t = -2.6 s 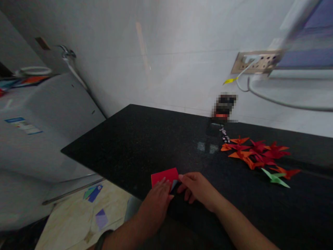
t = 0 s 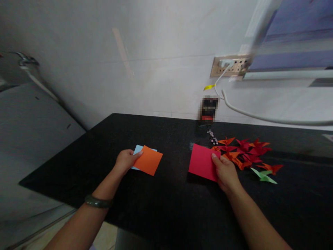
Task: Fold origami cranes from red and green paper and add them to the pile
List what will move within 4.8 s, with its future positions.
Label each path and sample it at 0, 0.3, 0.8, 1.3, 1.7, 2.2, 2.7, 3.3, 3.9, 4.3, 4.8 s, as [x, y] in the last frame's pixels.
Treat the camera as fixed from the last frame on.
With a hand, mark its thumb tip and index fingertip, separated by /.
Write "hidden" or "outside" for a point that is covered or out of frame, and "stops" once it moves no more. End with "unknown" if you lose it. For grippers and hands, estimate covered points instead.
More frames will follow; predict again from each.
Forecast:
red origami paper: [204, 163] [202, 163] [207, 165] [195, 160] [194, 154] [203, 157] [203, 157] [202, 166] [203, 169] [203, 167] [201, 159]
left hand: [142, 152]/[135, 159] [163, 152]/[155, 144] [198, 151]/[204, 161] [188, 151]/[193, 151] [188, 151]/[193, 148] [201, 160]/[200, 154] [200, 159]/[199, 155] [199, 162]/[200, 162] [200, 164]/[202, 166] [201, 163]/[201, 167] [198, 156]/[198, 158]
right hand: [210, 154]/[207, 153] [208, 155]/[205, 153] [208, 155]/[205, 155] [211, 162]/[205, 146] [204, 162]/[200, 162] [207, 156]/[207, 160] [210, 154]/[211, 159] [204, 159]/[206, 163] [204, 158]/[208, 163] [205, 157]/[207, 162] [201, 159]/[203, 164]

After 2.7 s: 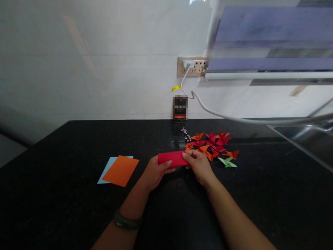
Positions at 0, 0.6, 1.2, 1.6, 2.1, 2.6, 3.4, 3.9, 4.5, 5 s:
red origami paper: [173, 159] [174, 168] [175, 171] [175, 169] [172, 162] [173, 174] [171, 168] [163, 160] [169, 161] [172, 163]
left hand: [173, 161]/[173, 156] [174, 163]/[175, 163] [175, 165]/[178, 166] [175, 164]/[176, 167] [171, 157]/[173, 159] [175, 164]/[172, 160] [166, 156]/[168, 161] [160, 149]/[159, 151] [172, 163]/[171, 160] [168, 153]/[172, 161]
right hand: [183, 153]/[184, 158] [178, 159]/[180, 162] [178, 158]/[182, 162] [179, 157]/[181, 161] [175, 160]/[178, 164] [176, 164]/[174, 168] [176, 161]/[175, 166] [176, 161]/[174, 167] [174, 162]/[175, 167] [175, 161]/[179, 167]

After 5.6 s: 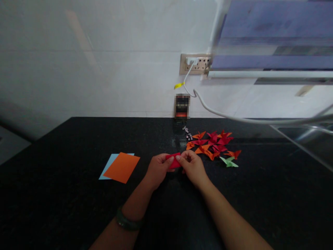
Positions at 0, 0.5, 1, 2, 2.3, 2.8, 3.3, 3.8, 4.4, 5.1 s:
red origami paper: [174, 161] [175, 165] [172, 161] [175, 165] [180, 165] [179, 165] [174, 161] [174, 160] [177, 168] [172, 167]
left hand: [176, 157]/[177, 158] [175, 161]/[176, 165] [173, 158]/[173, 161] [173, 158]/[175, 162] [177, 162]/[177, 169] [176, 160]/[177, 168] [172, 156]/[173, 162] [170, 152]/[173, 161] [176, 161]/[177, 156] [173, 161]/[175, 161]
right hand: [177, 156]/[180, 159] [179, 157]/[178, 158] [174, 162]/[179, 169] [178, 158]/[178, 161] [181, 155]/[181, 159] [180, 154]/[183, 163] [177, 155]/[179, 166] [179, 154]/[179, 163] [177, 157]/[178, 166] [179, 158]/[174, 156]

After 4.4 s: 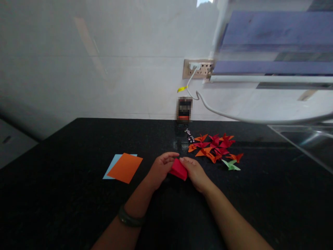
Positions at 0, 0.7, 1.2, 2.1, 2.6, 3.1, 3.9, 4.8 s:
red origami paper: [179, 169] [175, 168] [172, 170] [175, 169] [176, 172] [179, 173] [179, 164] [172, 169]
left hand: [179, 162]/[179, 158] [176, 163]/[177, 163] [172, 162]/[174, 164] [176, 160]/[175, 165] [177, 163]/[177, 168] [180, 163]/[182, 169] [177, 161]/[172, 151] [173, 161]/[173, 162]
right hand: [179, 158]/[180, 168] [182, 160]/[176, 157] [185, 165]/[176, 167] [180, 160]/[185, 165] [178, 163]/[180, 160] [187, 151]/[183, 160] [184, 155]/[182, 154] [183, 168]/[175, 167]

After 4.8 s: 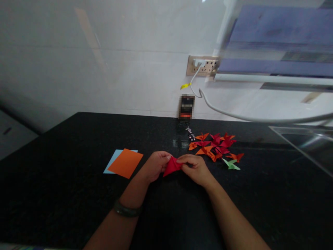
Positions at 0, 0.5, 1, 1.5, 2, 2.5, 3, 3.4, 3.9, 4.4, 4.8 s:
red origami paper: [172, 166] [170, 164] [173, 164] [171, 165] [172, 167] [175, 166] [180, 164] [179, 162] [175, 158] [175, 158] [178, 156]
left hand: [174, 158]/[173, 160] [170, 156]/[172, 157] [175, 157]/[175, 158] [174, 158]/[174, 159] [175, 157]/[174, 161] [177, 159]/[178, 160] [177, 158]/[176, 161] [177, 156]/[176, 160] [172, 151]/[174, 155] stops
right hand: [183, 165]/[176, 164] [178, 166]/[171, 162] [181, 159]/[177, 156] [183, 163]/[173, 162] [183, 166]/[173, 166] [179, 161]/[179, 166] [186, 152]/[187, 159] [179, 157]/[183, 164] [178, 160]/[178, 158] [177, 161]/[179, 159] [180, 158]/[181, 157]

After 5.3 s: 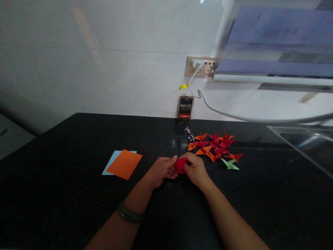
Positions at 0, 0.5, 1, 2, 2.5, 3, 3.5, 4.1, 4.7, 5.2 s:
red origami paper: [181, 165] [177, 162] [181, 167] [177, 159] [174, 155] [175, 160] [173, 164] [172, 165] [174, 162] [176, 163]
left hand: [178, 156]/[179, 168] [175, 154]/[176, 162] [179, 166]/[179, 171] [180, 162]/[180, 166] [175, 155]/[173, 155] [174, 153]/[177, 156] [172, 154]/[176, 157] [176, 156]/[177, 160] [175, 155]/[175, 158] [175, 155]/[173, 159]
right hand: [184, 164]/[178, 164] [179, 156]/[180, 160] [178, 158]/[181, 162] [183, 155]/[182, 162] [177, 157]/[181, 159] [180, 157]/[178, 157] [179, 165]/[171, 161] [177, 168]/[171, 170] [177, 160]/[179, 167] [178, 160]/[179, 167]

